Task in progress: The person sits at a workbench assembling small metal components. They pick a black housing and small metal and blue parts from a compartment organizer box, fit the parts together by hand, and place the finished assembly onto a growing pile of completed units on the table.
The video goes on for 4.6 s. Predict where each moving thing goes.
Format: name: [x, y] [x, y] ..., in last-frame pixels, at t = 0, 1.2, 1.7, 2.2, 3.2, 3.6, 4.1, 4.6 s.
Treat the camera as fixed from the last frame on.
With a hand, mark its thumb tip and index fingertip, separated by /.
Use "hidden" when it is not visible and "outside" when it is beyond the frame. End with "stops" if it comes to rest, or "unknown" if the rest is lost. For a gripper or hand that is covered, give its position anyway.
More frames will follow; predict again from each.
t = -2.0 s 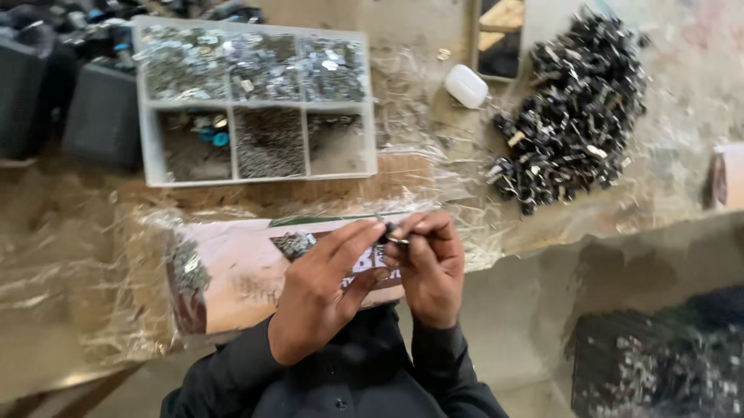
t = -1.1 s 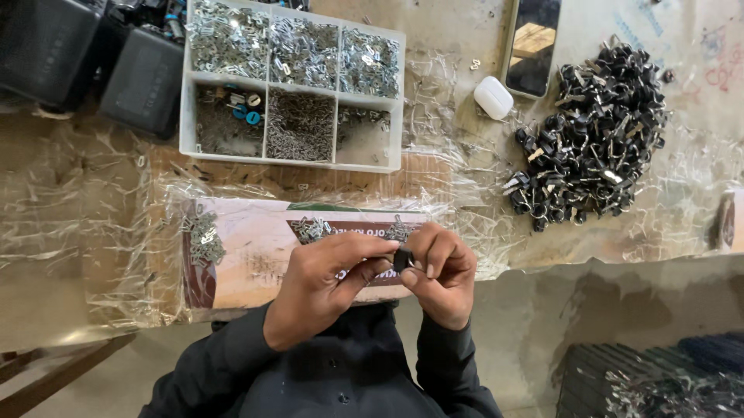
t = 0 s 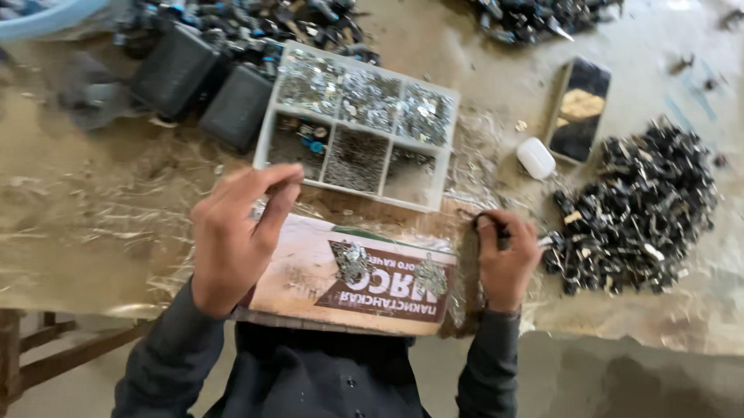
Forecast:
handful of blue-capped lock cylinders: hidden hidden hidden outside [303, 148] [289, 142] stops
right hand: [489, 222]/[493, 218] [467, 241]/[466, 227] [469, 257]/[466, 244] [463, 263]/[459, 253] [412, 266]/[413, 251] [364, 264]/[373, 243] [351, 255]/[357, 232] [380, 223]/[386, 200]

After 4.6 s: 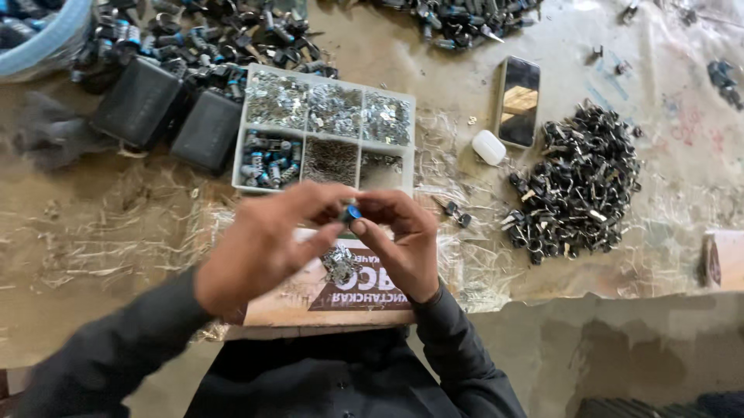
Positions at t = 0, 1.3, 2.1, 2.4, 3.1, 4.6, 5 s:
single blue-capped metal lock cylinder: [350, 214] [323, 161] stops
left hand: [339, 231]/[346, 190] [323, 176]/[329, 142] [322, 178]/[318, 145] stops
right hand: [361, 224]/[364, 202] [338, 165]/[345, 148] [334, 154]/[336, 148] [338, 144]/[338, 135] [336, 169]/[336, 163] [333, 160]/[334, 153] [342, 158]/[342, 158]

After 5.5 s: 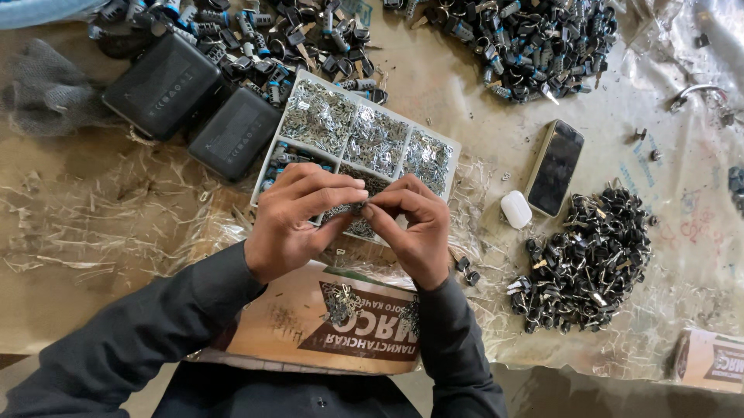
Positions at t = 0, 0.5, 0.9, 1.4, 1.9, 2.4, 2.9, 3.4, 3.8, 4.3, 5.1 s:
left hand: [350, 217]/[360, 192] [350, 217]/[358, 188] [353, 216]/[354, 186] [348, 213]/[358, 188] [352, 211]/[357, 185] [350, 210]/[357, 183] [356, 207]/[355, 182] [355, 208]/[356, 183] [345, 197]/[351, 183] [354, 210]/[358, 175] [354, 207]/[350, 175]
right hand: [369, 212]/[371, 205] [365, 207]/[367, 198] [368, 208]/[368, 202] [367, 211]/[370, 202] [374, 183]/[379, 178] [366, 197]/[371, 191] [369, 189]/[369, 190] [357, 197]/[368, 197] [360, 187]/[361, 182] [366, 190]/[362, 178] [375, 189]/[374, 186]

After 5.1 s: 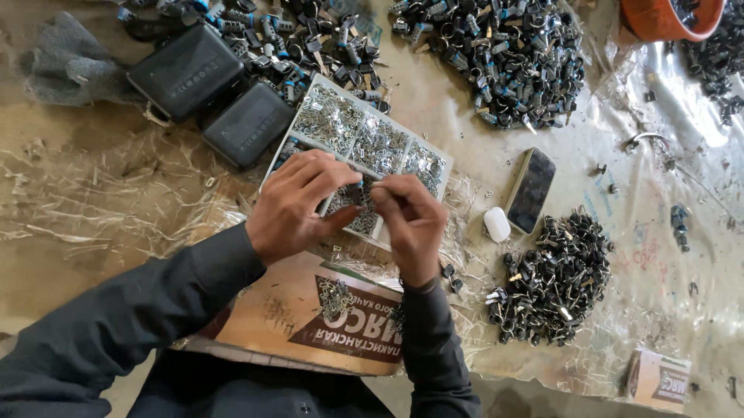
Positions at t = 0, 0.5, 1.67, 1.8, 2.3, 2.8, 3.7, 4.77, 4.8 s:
single blue-capped metal lock cylinder: [357, 194] [356, 196] [355, 196] [355, 198] [352, 210] [334, 193] [319, 361] [351, 357] [351, 356]
left hand: [356, 207]/[357, 175] [352, 207]/[359, 180] [355, 208]/[355, 181] [354, 209]/[355, 182] [353, 220]/[350, 193] [337, 211]/[330, 177] [319, 380]/[314, 340] [340, 373]/[355, 339] [340, 371]/[355, 337]
right hand: [376, 192]/[375, 189] [374, 200]/[385, 185] [368, 197]/[372, 199] [368, 197]/[372, 197] [366, 207]/[372, 186] [490, 283]/[507, 272] [332, 384]/[349, 352] [354, 354]/[364, 350] [355, 353]/[363, 349]

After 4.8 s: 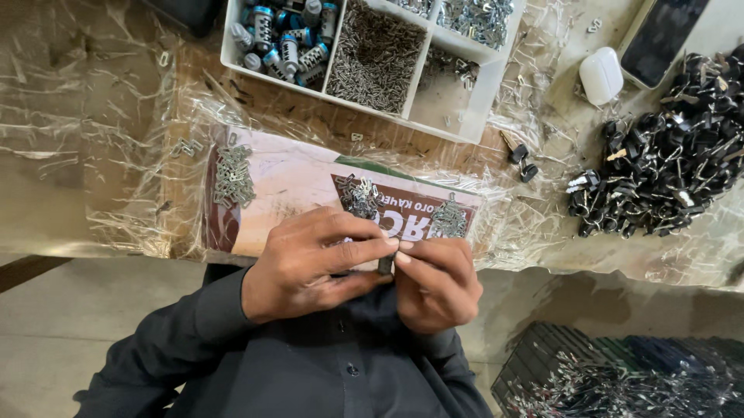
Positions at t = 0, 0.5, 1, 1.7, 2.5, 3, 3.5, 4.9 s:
single blue-capped metal lock cylinder: [386, 261] [268, 240] [215, 231] [306, 253] [324, 253] [323, 254] [328, 235] [353, 259]
left hand: [376, 277]/[388, 242] [272, 256]/[244, 212] [229, 244]/[191, 210] [307, 272]/[294, 229] [325, 278]/[315, 235] [320, 266]/[323, 232] [309, 261]/[328, 233] [345, 275]/[346, 243]
right hand: [394, 254]/[402, 252] [296, 275]/[300, 242] [300, 264]/[304, 233] [336, 274]/[335, 258] [362, 258]/[367, 247] [347, 243]/[369, 237] [348, 244]/[361, 243] [371, 260]/[385, 263]

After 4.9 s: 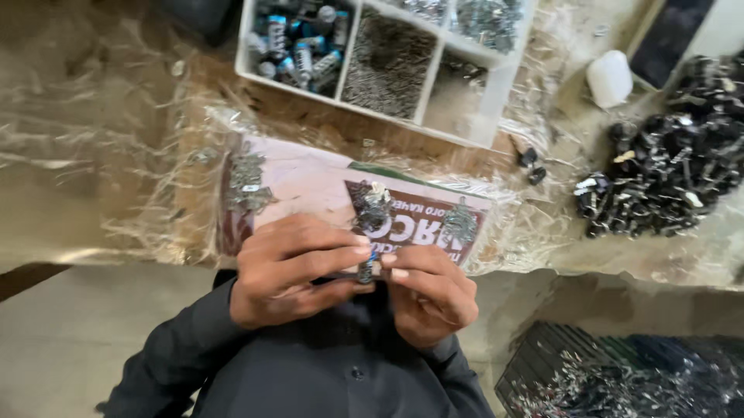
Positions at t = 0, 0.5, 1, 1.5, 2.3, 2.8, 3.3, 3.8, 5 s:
single blue-capped metal lock cylinder: [367, 266] [372, 270] [373, 271] [347, 251] [377, 272] [383, 275] [397, 284] [394, 284] [403, 291]
left hand: [359, 282]/[361, 250] [363, 283]/[366, 253] [367, 284]/[373, 256] [351, 272]/[339, 232] [375, 289]/[375, 255] [381, 292]/[379, 258] [391, 303]/[395, 269] [393, 299]/[400, 271] [396, 310]/[403, 276]
right hand: [384, 266]/[398, 269] [378, 269]/[393, 269] [387, 274]/[387, 257] [369, 266]/[400, 230] [413, 267]/[431, 264] [384, 307]/[384, 302] [405, 293]/[412, 290] [397, 299]/[406, 286] [431, 266]/[443, 263]

